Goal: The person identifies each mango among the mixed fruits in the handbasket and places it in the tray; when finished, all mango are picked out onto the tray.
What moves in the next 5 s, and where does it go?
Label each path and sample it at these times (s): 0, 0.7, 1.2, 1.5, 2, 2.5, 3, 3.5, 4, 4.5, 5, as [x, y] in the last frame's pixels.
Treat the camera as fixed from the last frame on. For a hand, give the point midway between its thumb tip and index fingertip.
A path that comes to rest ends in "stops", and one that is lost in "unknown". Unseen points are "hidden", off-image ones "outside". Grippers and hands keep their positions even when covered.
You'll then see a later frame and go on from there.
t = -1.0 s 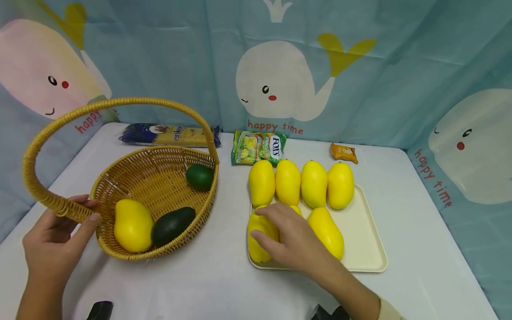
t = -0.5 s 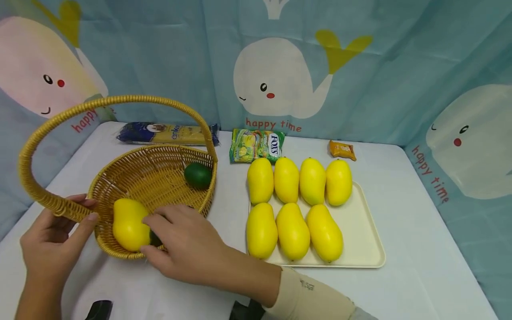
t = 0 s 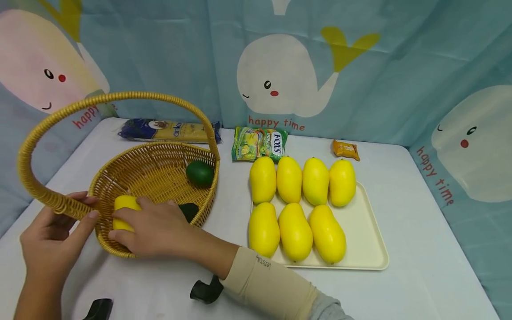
yellow mango: [130, 220] [126, 200] [122, 198] [125, 194] [155, 190] [172, 193] [191, 194] [229, 203] [280, 206] [316, 204] [340, 206]
right hand: [101, 235] [104, 215] [100, 202] [109, 191] [142, 185] [167, 187] [186, 190] [227, 200] [278, 204] [312, 202] [341, 205]

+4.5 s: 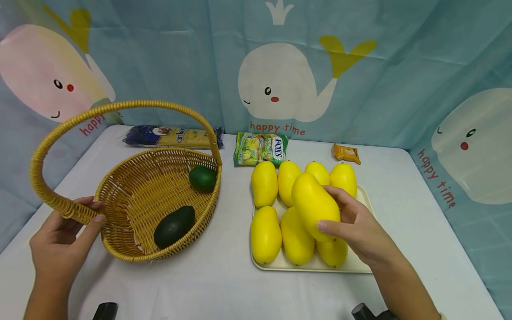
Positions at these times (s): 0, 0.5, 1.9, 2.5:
yellow mango: [316, 207] [340, 209] [367, 240] [364, 240]
right hand: [313, 205] [341, 208] [365, 234] [362, 234]

